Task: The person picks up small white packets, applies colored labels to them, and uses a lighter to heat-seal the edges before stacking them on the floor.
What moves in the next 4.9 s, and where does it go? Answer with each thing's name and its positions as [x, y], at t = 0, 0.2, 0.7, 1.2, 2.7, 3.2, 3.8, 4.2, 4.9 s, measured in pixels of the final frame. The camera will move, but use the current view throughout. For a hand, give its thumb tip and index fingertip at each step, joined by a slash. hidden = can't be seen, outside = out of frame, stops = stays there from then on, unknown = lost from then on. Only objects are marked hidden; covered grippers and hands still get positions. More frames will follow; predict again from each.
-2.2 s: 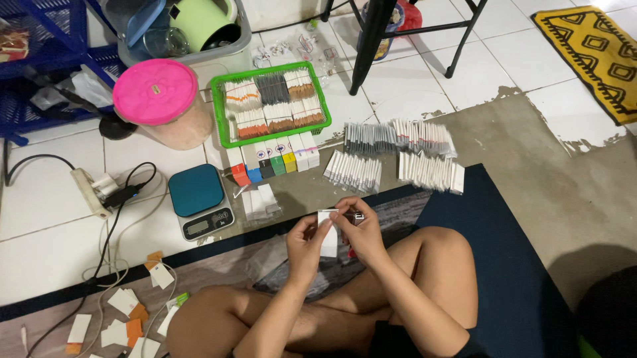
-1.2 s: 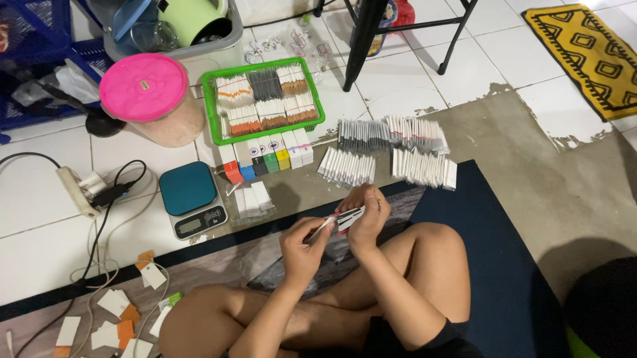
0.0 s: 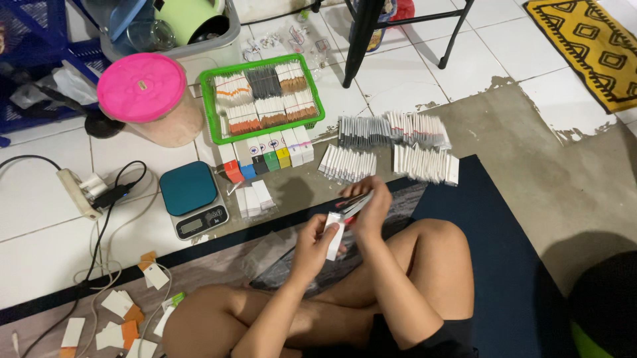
small red and silver stapler: [354, 207] [377, 216] [355, 238] [387, 179] [339, 218] [373, 249] [409, 278] [435, 300] [437, 239]
white packet in clear sleeve: [333, 237] [329, 234] [331, 225] [377, 174] hidden hidden hidden hidden hidden
white packet in clear sleeve: hidden hidden hidden hidden [309, 212] [336, 231] [359, 264] [384, 291] [367, 239]
left hand: [337, 225]/[338, 222] [332, 221]/[332, 219] [332, 231]/[326, 223] [347, 228]/[339, 220] [308, 202]/[301, 200] [317, 224]/[316, 224] [332, 260]/[333, 263] [360, 282]/[358, 278] [339, 235]/[339, 226]
right hand: [373, 175]/[363, 194] [392, 181]/[382, 195] [338, 220]/[340, 218] [382, 174]/[383, 174] [319, 218]/[319, 210] [348, 235]/[351, 233] [383, 260]/[380, 257] [411, 284]/[409, 289] [404, 229]/[397, 224]

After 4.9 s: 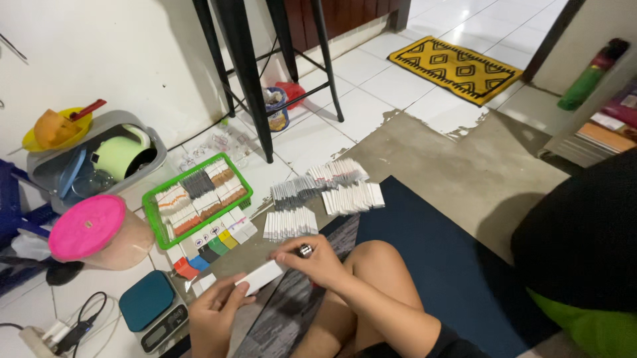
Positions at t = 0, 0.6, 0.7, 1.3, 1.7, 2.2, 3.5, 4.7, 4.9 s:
small red and silver stapler: [307, 256] [266, 225] [265, 231] [262, 232] [261, 232] [260, 240] [260, 253] [259, 247] [261, 248]
white packet in clear sleeve: [260, 277] [234, 243] [234, 248] [232, 255] [227, 254] [227, 251] [225, 252] [238, 269] [240, 266]
left hand: [242, 284]/[243, 277] [216, 257]/[215, 256] [217, 258]/[215, 258] [217, 257]/[217, 255] [216, 260]/[221, 257] [231, 248]/[233, 265] [204, 255]/[208, 258] [230, 256]/[230, 254] [229, 254]/[233, 255]
right hand: [276, 258]/[272, 256] [242, 226]/[242, 228] [241, 232]/[241, 231] [246, 241]/[241, 241] [244, 255]/[240, 246] [237, 248]/[239, 238] [239, 251]/[239, 248] stops

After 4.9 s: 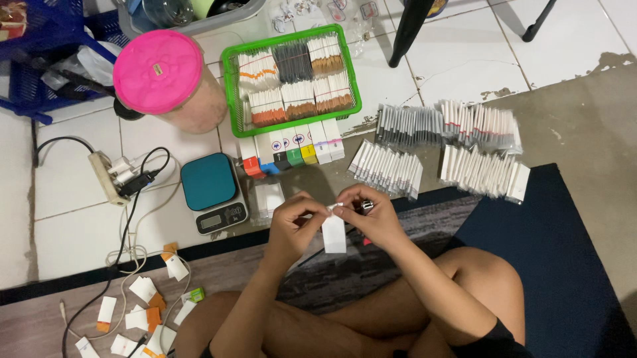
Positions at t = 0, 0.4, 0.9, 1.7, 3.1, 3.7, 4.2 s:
small red and silver stapler: [366, 215] [369, 214] [366, 214] [362, 212] [374, 219] [379, 216] [384, 220]
white packet in clear sleeve: [333, 231] [337, 221] [331, 219] [328, 219] [355, 232] [372, 229] [343, 236]
left hand: [326, 211]/[331, 216] [337, 213]/[329, 211] [328, 207]/[331, 210] [327, 205]/[327, 209] [355, 228]/[351, 232] [367, 228]/[364, 234] [337, 226]/[341, 211]
right hand: [333, 210]/[336, 203] [341, 197]/[348, 188] [339, 198]/[344, 186] [332, 197]/[338, 188] [387, 193]/[379, 193] [391, 178]/[385, 181] [410, 181]/[395, 176]

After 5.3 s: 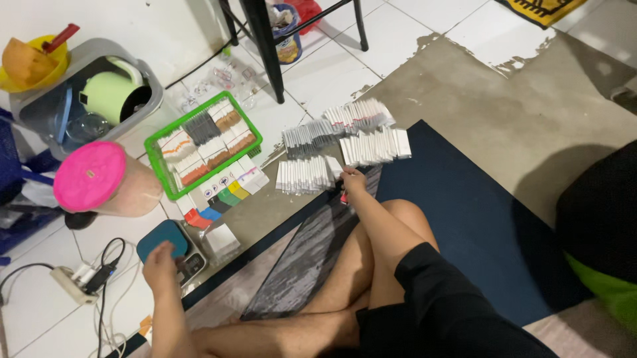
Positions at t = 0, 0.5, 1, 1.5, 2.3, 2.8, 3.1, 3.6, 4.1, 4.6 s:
small red and silver stapler: [344, 191] [333, 177] [334, 177] [310, 222] [305, 231] [309, 238] [309, 236] [302, 240] [298, 245] [311, 250]
white packet in clear sleeve: [334, 168] [323, 164] [323, 164] [320, 170] hidden hidden hidden hidden hidden hidden
white packet in clear sleeve: hidden hidden [213, 233] [222, 218] [263, 247] [267, 250] [269, 254] [255, 255] [254, 263] [263, 267]
left hand: [169, 241]/[167, 237] [217, 231]/[213, 233] [221, 234]/[210, 236] [230, 221]/[229, 213] [241, 262]/[243, 262] [239, 262]/[241, 263] [244, 265]/[246, 267] [232, 269]/[233, 268] [227, 276]/[232, 277] [243, 283]/[247, 284]
right hand: [342, 173]/[342, 169] [327, 177]/[330, 174] [329, 175]/[332, 172] [287, 206]/[286, 205] [278, 236]/[279, 232] [277, 243]/[277, 240] [278, 236]/[283, 240] [267, 238]/[264, 241] [261, 259]/[261, 253] [271, 262]/[274, 260]

